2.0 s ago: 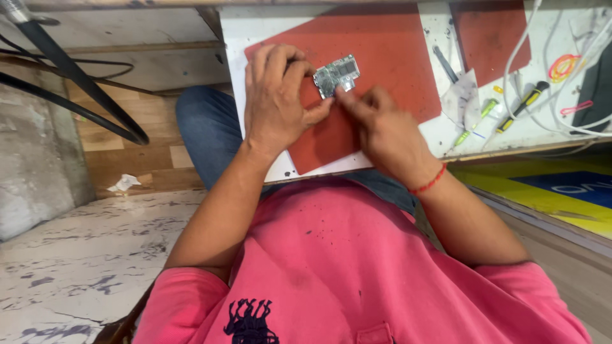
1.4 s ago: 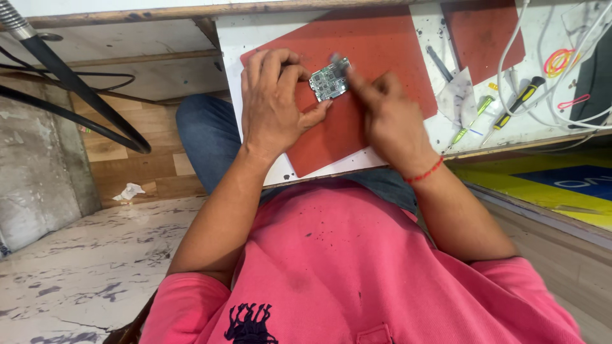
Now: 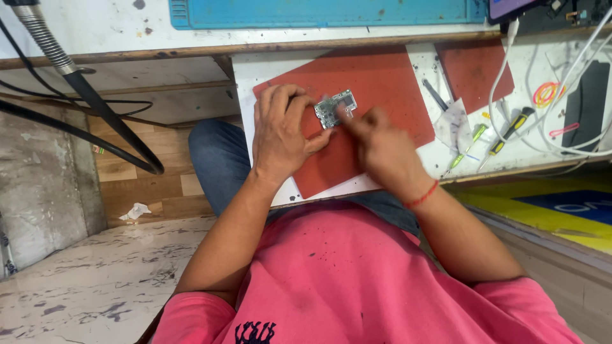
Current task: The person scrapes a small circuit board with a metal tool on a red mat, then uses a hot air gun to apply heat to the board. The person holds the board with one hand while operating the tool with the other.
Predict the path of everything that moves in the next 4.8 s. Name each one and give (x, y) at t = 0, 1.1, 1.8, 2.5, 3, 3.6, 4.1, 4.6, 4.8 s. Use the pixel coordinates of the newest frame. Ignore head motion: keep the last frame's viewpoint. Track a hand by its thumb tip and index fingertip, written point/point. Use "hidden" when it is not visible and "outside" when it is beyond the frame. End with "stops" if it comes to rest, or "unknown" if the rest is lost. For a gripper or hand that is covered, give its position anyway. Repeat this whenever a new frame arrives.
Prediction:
purple and teal toothbrush: (340, 115) (417, 110) stops
black hot air gun with hose: (32, 17) outside (276, 183) (276, 151) (269, 147) (275, 149) (270, 146) (267, 144) (264, 142)
left hand: (326, 132)/(311, 104) (107, 6)/outside (314, 177)/(300, 147) (287, 136)/(287, 119) (290, 138)/(286, 121) (293, 136)/(288, 120) (290, 133)/(285, 120) (289, 127)/(282, 113) (288, 132)/(283, 116)
right hand: (361, 133)/(340, 104) (377, 138)/(409, 102) (312, 175)/(314, 141) (387, 120)/(392, 103) (355, 113)/(344, 89) (354, 110)/(346, 89) (354, 108)/(347, 88) stops

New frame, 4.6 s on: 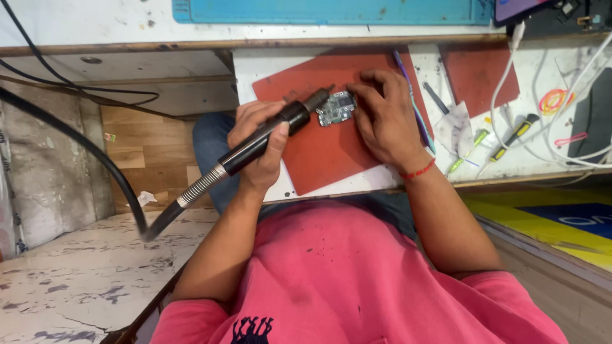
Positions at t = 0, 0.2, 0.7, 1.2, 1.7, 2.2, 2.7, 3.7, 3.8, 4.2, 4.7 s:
black hot air gun with hose: (267, 138) (264, 135) (268, 142) (273, 148) (278, 148) (274, 147) (274, 150) (260, 136) (268, 143) stops
left hand: (291, 122)/(285, 107) (290, 127)/(285, 110) (292, 130)/(288, 115) (298, 136)/(295, 121) (303, 138)/(298, 121) (298, 137)/(295, 123) (298, 135)/(293, 121) (283, 123)/(277, 110) stops

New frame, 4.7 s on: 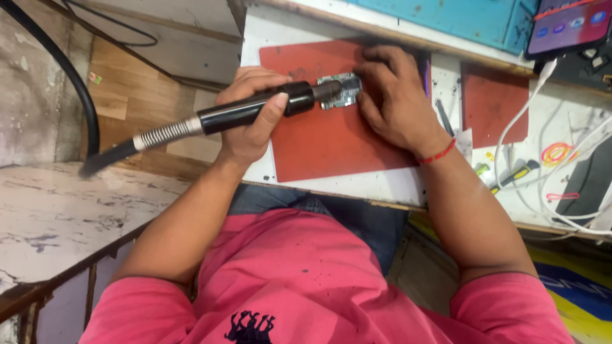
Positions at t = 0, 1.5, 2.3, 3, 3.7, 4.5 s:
small green circuit board: (340, 90) (347, 82) (343, 71) (345, 78) stops
black hot air gun with hose: (258, 107) (257, 113) (262, 115) (271, 122) (267, 114) (264, 110)
left hand: (284, 94)/(283, 79) (285, 104)/(283, 85) (287, 99)/(281, 79) (297, 110)/(293, 85) (297, 102)/(289, 81) (292, 101)/(285, 78)

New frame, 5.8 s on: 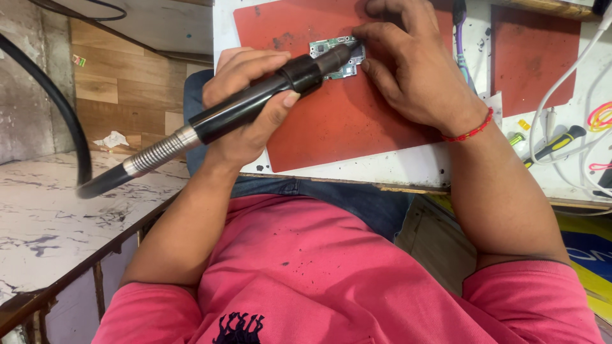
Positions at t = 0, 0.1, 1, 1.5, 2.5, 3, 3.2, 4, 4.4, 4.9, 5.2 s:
small green circuit board: (337, 55) (336, 53) (341, 60) (341, 60) (350, 56) (349, 54) (345, 58) (344, 57) (345, 51) (348, 60) (343, 55)
black hot air gun with hose: (258, 98) (260, 102) (238, 88) (244, 98) (239, 106) (232, 121) (248, 120) (226, 107) (233, 118) (244, 109) (237, 109)
left hand: (296, 95)/(282, 63) (297, 99)/(286, 67) (265, 78)/(262, 58) (272, 83)/(268, 65) (270, 97)/(263, 71) (262, 104)/(250, 82) (275, 109)/(264, 82) (258, 94)/(248, 77) (263, 98)/(255, 70) (277, 98)/(261, 74) (274, 103)/(261, 74)
right hand: (370, 66)/(361, 36) (371, 65)/(363, 35) (410, 126)/(412, 101) (436, 81)/(438, 45) (378, 65)/(373, 32) (378, 63)/(374, 30) (373, 64)/(367, 33) (372, 65)/(365, 33) (373, 62)/(363, 29) (373, 72)/(358, 39) (371, 62)/(359, 30)

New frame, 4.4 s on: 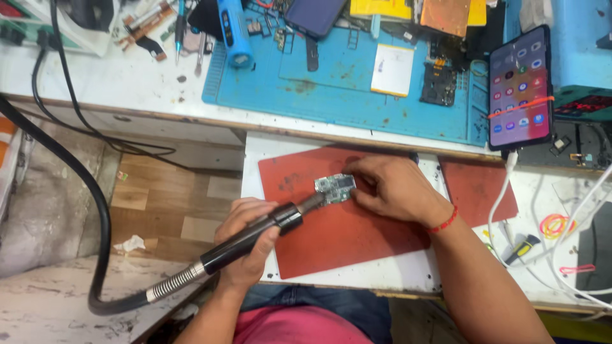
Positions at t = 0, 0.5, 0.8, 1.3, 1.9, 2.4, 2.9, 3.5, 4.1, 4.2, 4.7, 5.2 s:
black hot air gun with hose: (253, 238) (262, 229) (257, 230) (273, 237) (259, 220) (257, 218) (261, 228) (260, 222) (269, 232) (260, 223) (252, 221) (262, 225)
left hand: (277, 223)/(272, 203) (286, 220)/(275, 204) (284, 225)/(275, 204) (301, 234)/(294, 212) (284, 208)/(274, 190) (282, 209)/(272, 189) (287, 221)/(279, 201) (288, 214)/(277, 194) (298, 231)/(289, 208) (287, 213)/(276, 194) (275, 211)/(266, 193) (289, 220)/(278, 198)

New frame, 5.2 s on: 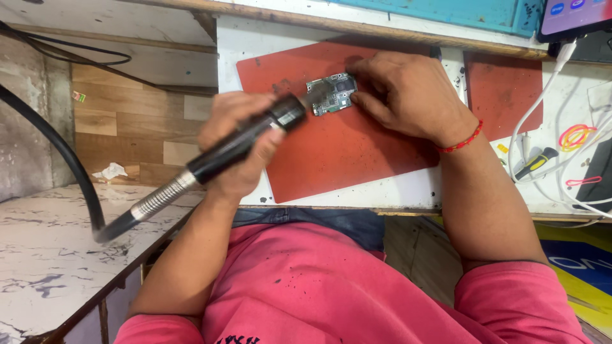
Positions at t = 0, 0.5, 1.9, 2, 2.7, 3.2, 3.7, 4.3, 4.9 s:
small green circuit board: (332, 94) (329, 89) (331, 88) (333, 93) (336, 94) (341, 92) (346, 91) (339, 96) (334, 95)
left hand: (282, 132)/(267, 104) (293, 146)/(280, 115) (292, 145)/(280, 116) (277, 119)/(263, 96) (269, 120)/(255, 99) (266, 118)/(260, 100) (280, 135)/(270, 113) (269, 121)/(260, 99) (292, 137)/(280, 112)
right hand: (358, 95)/(351, 66) (359, 93)/(352, 65) (359, 91)/(352, 65) (360, 94)/(352, 68) (364, 97)/(358, 70) (358, 109)/(353, 70) (368, 105)/(359, 73) (359, 107)/(349, 77) (365, 95)/(363, 77)

